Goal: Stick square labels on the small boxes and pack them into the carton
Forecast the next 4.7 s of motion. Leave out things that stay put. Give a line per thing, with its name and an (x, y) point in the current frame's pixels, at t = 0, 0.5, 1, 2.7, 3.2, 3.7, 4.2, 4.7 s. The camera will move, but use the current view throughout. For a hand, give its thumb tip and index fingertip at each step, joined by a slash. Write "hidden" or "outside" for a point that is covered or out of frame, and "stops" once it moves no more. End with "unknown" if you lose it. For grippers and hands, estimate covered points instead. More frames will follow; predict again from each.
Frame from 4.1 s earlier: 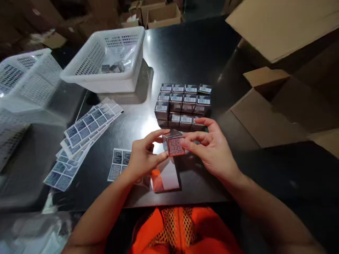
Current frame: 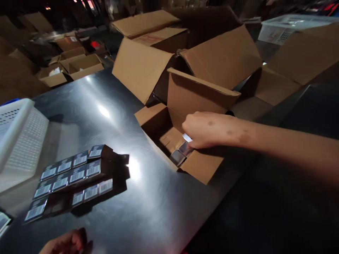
right hand: (190, 143)/(195, 139) (190, 138)/(186, 132) (197, 141)/(193, 146) unknown

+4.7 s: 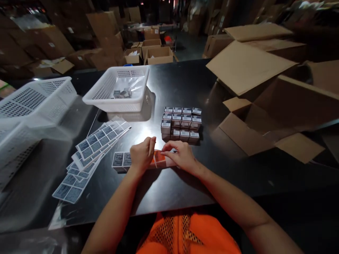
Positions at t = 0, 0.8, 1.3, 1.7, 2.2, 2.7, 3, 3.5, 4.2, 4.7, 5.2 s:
small dark box with barcode: (166, 128) (165, 136) (170, 149) (173, 151) (174, 151) (168, 146) (158, 139) (152, 140) (168, 151) (174, 153) (174, 153)
label backing sheet: (158, 160) (160, 161) (170, 168) (172, 169) (173, 168) (172, 164) (164, 163) (153, 166) (170, 179) (173, 179) (173, 178)
square printed label: hidden hidden (179, 146) (175, 152) (175, 152) (168, 147) (158, 138) (152, 137) hidden hidden hidden
square printed label: hidden hidden hidden hidden hidden hidden hidden hidden (181, 149) (176, 155) (175, 154)
left hand: (151, 139)/(151, 145) (163, 144)/(159, 136) (167, 153)/(168, 141) (168, 155)/(170, 143) (168, 155)/(170, 144) (166, 151)/(163, 139) (161, 144)/(150, 134) (156, 146)/(148, 137) (170, 160)/(164, 144) (172, 163)/(169, 147) (171, 162)/(169, 148)
right hand: (162, 152)/(161, 153) (168, 144)/(165, 147) (183, 145)/(189, 142) (177, 148)/(186, 136) (177, 148)/(188, 137) (176, 147)/(191, 134) (161, 169)/(160, 159) (164, 163)/(161, 165) (184, 146)/(188, 136) (179, 150)/(187, 135) (178, 151)/(187, 143)

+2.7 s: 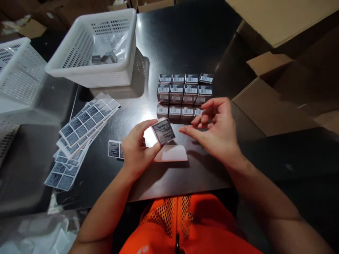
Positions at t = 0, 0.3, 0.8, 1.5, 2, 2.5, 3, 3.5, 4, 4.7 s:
small dark box with barcode: (163, 131) (150, 122) (144, 122) (163, 138) (171, 142) (170, 141) (174, 152) (314, 81) (302, 86) hidden
label backing sheet: (169, 153) (158, 152) (146, 155) (167, 171) (170, 172) (170, 171) (170, 186) (156, 164) (152, 160) (158, 155)
square printed label: (164, 131) (150, 121) (144, 119) hidden hidden hidden hidden hidden hidden hidden
square printed label: hidden hidden hidden (180, 139) (173, 145) (172, 144) (173, 154) hidden hidden hidden
left hand: (162, 136)/(156, 122) (155, 128)/(140, 116) (150, 129)/(139, 119) (166, 148)/(157, 128) (170, 151)/(164, 132) (168, 150)/(164, 133) (173, 160)/(168, 139) (142, 150)/(149, 148) (141, 144)/(142, 147) (151, 128)/(145, 140)
right hand: (174, 132)/(195, 113) (155, 161)/(152, 149) (158, 154)/(155, 156) (185, 134)/(192, 117) (177, 140)/(190, 115) (176, 140)/(189, 128) (176, 153)/(172, 122) (309, 95)/(306, 76) (297, 86)/(286, 84) (166, 145)/(162, 139)

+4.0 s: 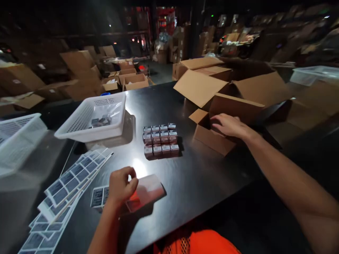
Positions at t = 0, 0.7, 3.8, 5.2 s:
label backing sheet: (143, 192) (148, 187) (136, 180) (147, 180)
left hand: (133, 178)/(134, 182) (140, 164)/(136, 176) (128, 170)/(128, 174) (130, 165)/(132, 171)
right hand: (212, 125)/(209, 124) (153, 175)/(150, 171) (176, 167)/(183, 160) (155, 160)/(154, 163)

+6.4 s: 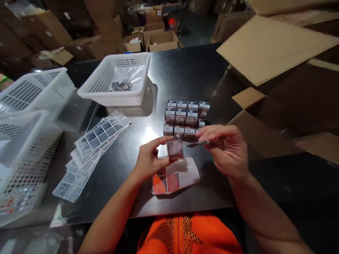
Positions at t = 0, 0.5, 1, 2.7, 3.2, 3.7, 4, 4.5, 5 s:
small dark box with barcode: (175, 148) (179, 155) (179, 155) (151, 130) (173, 151) (179, 155) stops
label backing sheet: (175, 176) (176, 180) (179, 179) (159, 161) (177, 181) (182, 181) stops
square printed label: (196, 143) (181, 156) (181, 155) (151, 129) hidden hidden hidden hidden hidden
square printed label: (173, 183) (172, 186) (175, 186) hidden (188, 157) (184, 156) stops
left hand: (174, 156)/(172, 139) (172, 161)/(176, 144) (174, 160)/(177, 145) (154, 137)/(143, 125) (170, 161)/(170, 143) (173, 163)/(174, 146) stops
right hand: (200, 142)/(207, 139) (183, 153)/(190, 139) (183, 152)/(189, 140) (172, 163)/(169, 167) (192, 151)/(197, 133) (187, 151)/(198, 133) stops

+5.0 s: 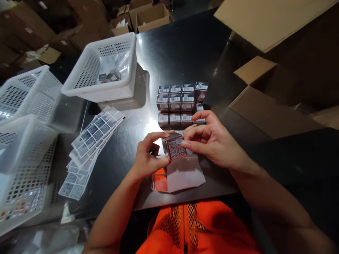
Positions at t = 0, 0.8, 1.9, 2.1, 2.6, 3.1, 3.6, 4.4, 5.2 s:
small dark box with barcode: (174, 146) (178, 151) hidden hidden (327, 72) (310, 77) hidden hidden hidden
small dark box with barcode: (188, 101) (188, 101) (188, 101) (188, 101) (188, 101) (188, 101) (188, 101) (188, 101) (168, 130)
label backing sheet: (178, 174) (180, 186) (186, 183) (181, 182) (179, 183) (178, 185) (171, 162) (164, 159) (175, 172)
square printed label: (176, 148) (178, 157) hidden hidden hidden hidden hidden hidden hidden
left hand: (172, 155)/(167, 138) (175, 159)/(171, 138) (179, 158)/(171, 139) (176, 153)/(172, 137) (176, 154)/(173, 139) (178, 155)/(174, 140) (155, 135)/(157, 130) (146, 128)/(148, 128) (172, 146)/(164, 124)
right hand: (180, 142)/(193, 121) (187, 155)/(180, 126) unknown

